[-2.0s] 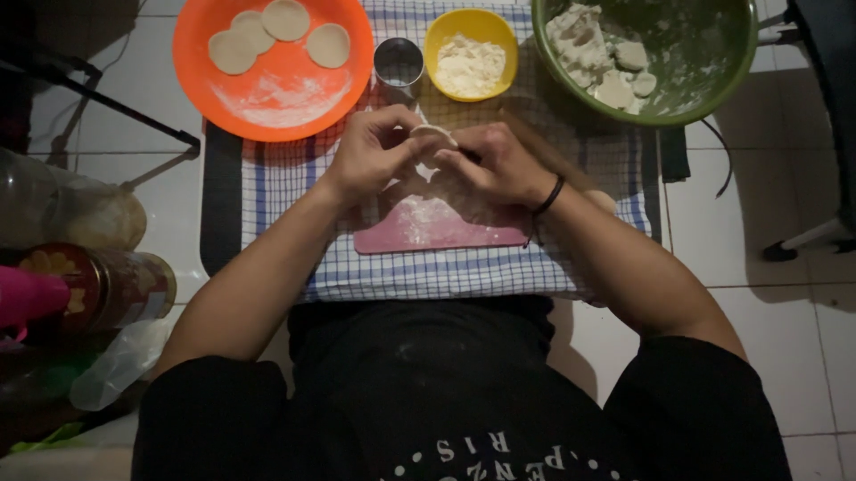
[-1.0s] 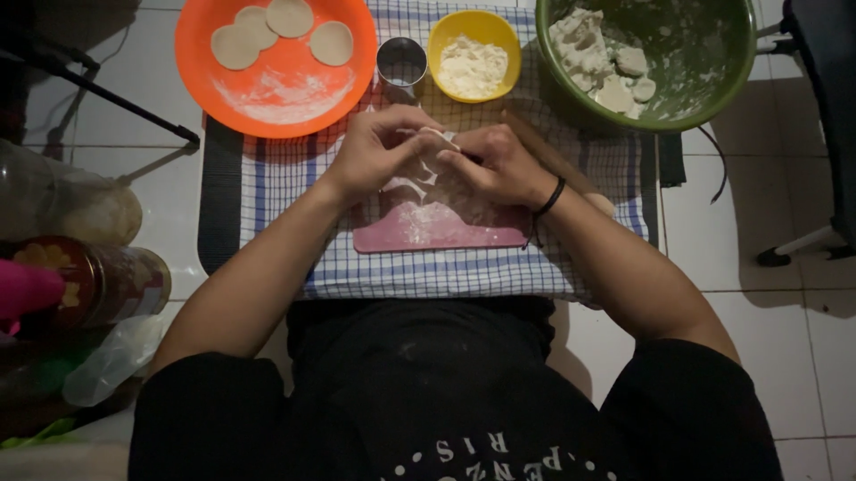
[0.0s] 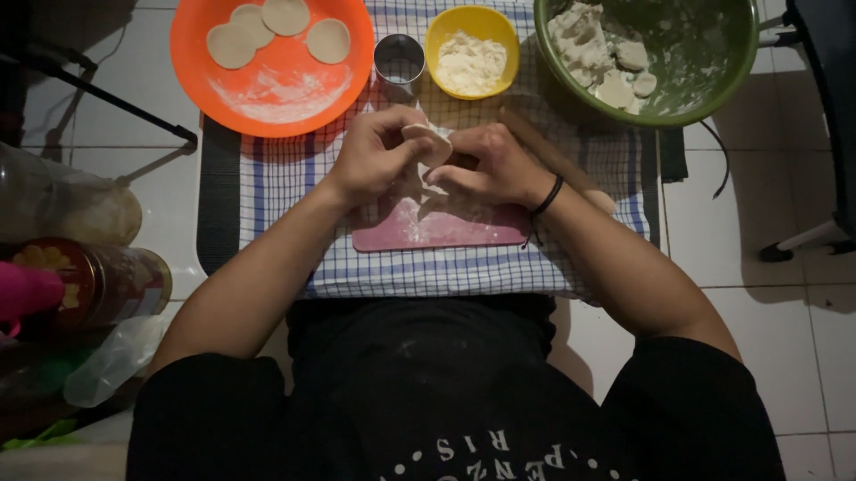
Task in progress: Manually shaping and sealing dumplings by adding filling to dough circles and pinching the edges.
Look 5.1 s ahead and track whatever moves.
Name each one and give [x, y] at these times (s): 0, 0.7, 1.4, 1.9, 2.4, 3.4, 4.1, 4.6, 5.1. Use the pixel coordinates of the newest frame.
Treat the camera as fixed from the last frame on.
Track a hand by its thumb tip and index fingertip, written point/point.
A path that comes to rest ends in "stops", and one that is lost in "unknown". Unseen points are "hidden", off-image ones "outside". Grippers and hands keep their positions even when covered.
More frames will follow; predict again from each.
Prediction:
left hand: [436, 142]/[431, 142] [444, 153]/[436, 144] [443, 145]/[438, 150] [443, 143]/[437, 144] [437, 140]/[436, 137] [446, 153]/[445, 148] [445, 156]/[438, 153] [432, 120]/[434, 121] [431, 120]/[431, 121]
right hand: [430, 174]/[458, 174] [433, 170]/[449, 174] [436, 162]/[458, 178] [432, 170]/[455, 179] [430, 168]/[452, 181] [440, 167]/[456, 178] [439, 168]/[455, 179] [443, 151]/[463, 168] [441, 149]/[460, 164]

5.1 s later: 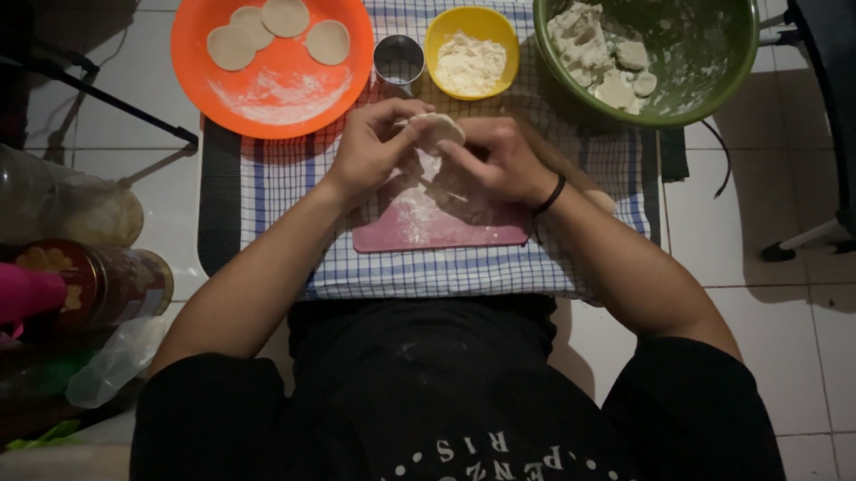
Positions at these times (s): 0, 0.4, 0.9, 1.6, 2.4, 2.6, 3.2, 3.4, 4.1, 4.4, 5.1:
left hand: [430, 119]/[430, 120] [437, 129]/[437, 136] [424, 120]/[436, 119] [428, 122]/[429, 91] [437, 125]/[438, 100] [431, 124]/[438, 109] [422, 112]/[425, 109] [413, 106]/[415, 110] [427, 110]/[428, 97] [429, 117]/[424, 114] [428, 115]/[430, 109]
right hand: [440, 148]/[459, 163] [440, 147]/[457, 165] [443, 139]/[461, 160] [434, 147]/[458, 161] [436, 148]/[452, 161] [432, 151]/[451, 163] [438, 144]/[453, 159] [432, 151]/[448, 156] [444, 134]/[452, 143] [444, 137]/[456, 140] [431, 144]/[458, 157]

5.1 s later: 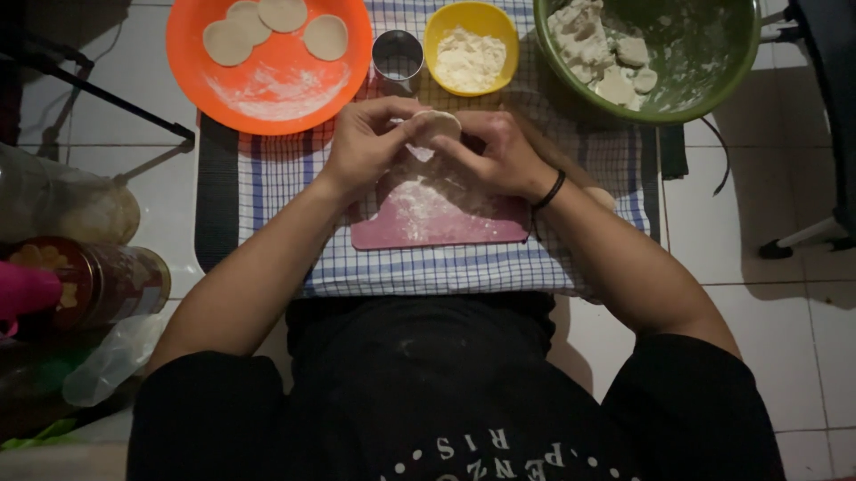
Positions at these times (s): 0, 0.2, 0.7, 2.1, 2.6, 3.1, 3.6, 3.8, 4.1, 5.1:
left hand: [428, 113]/[430, 107] [428, 111]/[433, 105] [426, 114]/[431, 119] [443, 129]/[444, 116] [430, 114]/[431, 117] [438, 128]/[435, 127] [429, 112]/[432, 126] [440, 135]/[437, 130] [437, 132]/[428, 141] [431, 118]/[436, 122]
right hand: [431, 142]/[458, 155] [436, 136]/[458, 154] [435, 140]/[458, 159] [434, 150]/[456, 159] [443, 133]/[454, 142] [437, 138]/[455, 151] [438, 147]/[454, 157] [434, 153]/[450, 165] [431, 162]/[454, 165] [437, 150]/[453, 163]

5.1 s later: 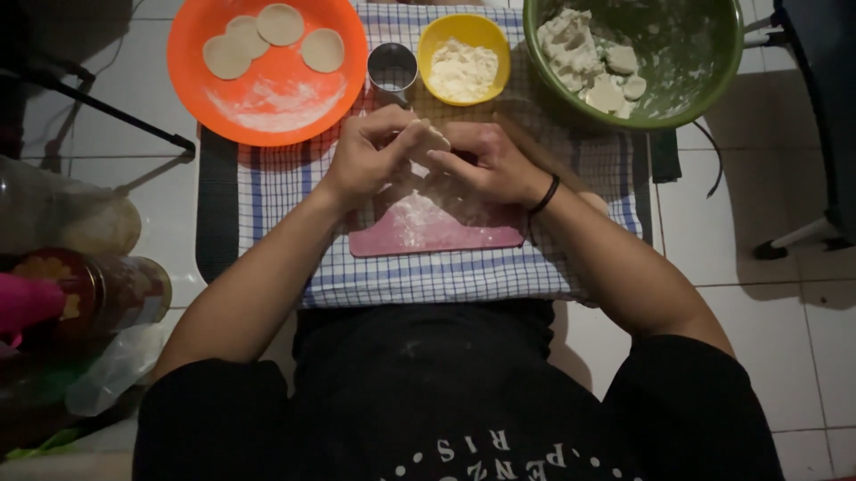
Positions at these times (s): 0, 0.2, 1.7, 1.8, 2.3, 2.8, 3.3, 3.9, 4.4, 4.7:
left hand: [425, 125]/[430, 129] [428, 131]/[434, 133] [436, 145]/[434, 140] [436, 148]/[431, 147] [436, 134]/[437, 138] [437, 145]/[439, 129] [430, 136]/[431, 121] [434, 137]/[437, 130] [407, 118]/[428, 108] [415, 129]/[420, 133]
right hand: [431, 157]/[447, 169] [427, 161]/[447, 167] [432, 159]/[448, 177] [432, 160]/[452, 175] [438, 146]/[462, 171] [434, 159]/[462, 171] [429, 158]/[452, 169] [426, 164]/[448, 176] [442, 154]/[432, 149] [439, 154]/[436, 155]

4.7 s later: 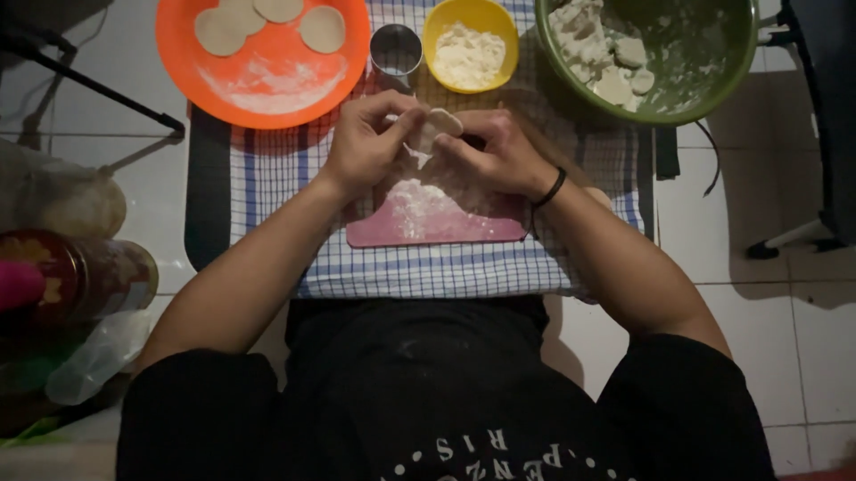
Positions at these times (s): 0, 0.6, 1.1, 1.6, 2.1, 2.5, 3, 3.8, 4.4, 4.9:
round dough wrapper: [435, 130] [445, 109] [437, 119] [448, 117] [442, 119] [442, 116] [444, 122] [442, 130] [444, 143] [445, 133]
left hand: [420, 117]/[424, 122] [430, 125]/[432, 124] [426, 123]/[429, 108] [432, 127]/[435, 114] [435, 132]/[437, 115] [434, 123]/[436, 121] [433, 132]/[439, 121] [437, 152]/[441, 129] [446, 161]/[445, 134] [446, 153]/[447, 132]
right hand: [443, 144]/[440, 146] [451, 121]/[446, 114] [443, 150]/[434, 100] [443, 135]/[437, 112] [448, 128]/[447, 127] [446, 129]/[440, 127] [451, 133]/[456, 147] [450, 140]/[465, 151] [443, 142]/[471, 163] [450, 135]/[475, 164]

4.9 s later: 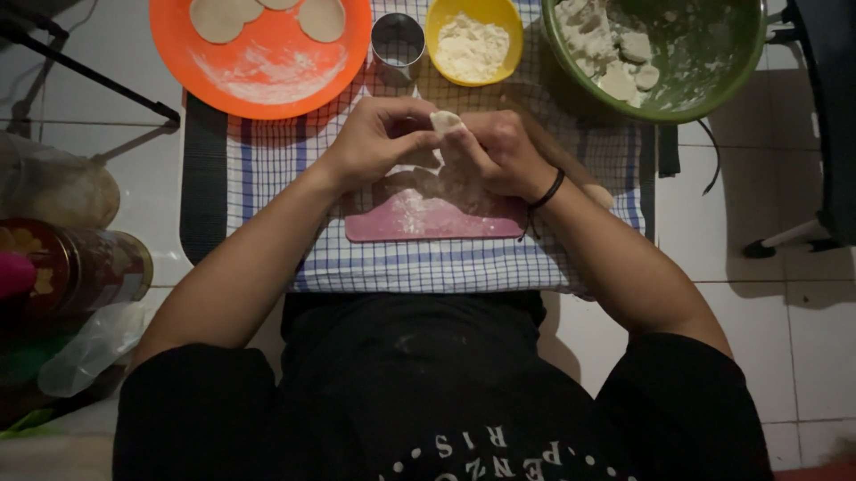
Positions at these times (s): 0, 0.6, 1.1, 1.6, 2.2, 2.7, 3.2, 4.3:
round dough wrapper: [447, 126] [448, 139] [456, 133] [451, 141] [452, 141] [453, 145] [461, 130] [464, 134]
left hand: [448, 146]/[449, 124] [442, 159]/[450, 144] [447, 156]/[453, 132] [441, 159]/[449, 141] [442, 160]/[451, 147] [442, 159]/[449, 143] [446, 148]/[451, 122] [449, 159]/[449, 125]
right hand: [453, 128]/[477, 158] [445, 135]/[474, 161] [440, 146]/[476, 157] [446, 130]/[479, 163] [450, 131]/[484, 165] [453, 128]/[489, 156] [451, 126]/[481, 155] [444, 139]/[474, 158]

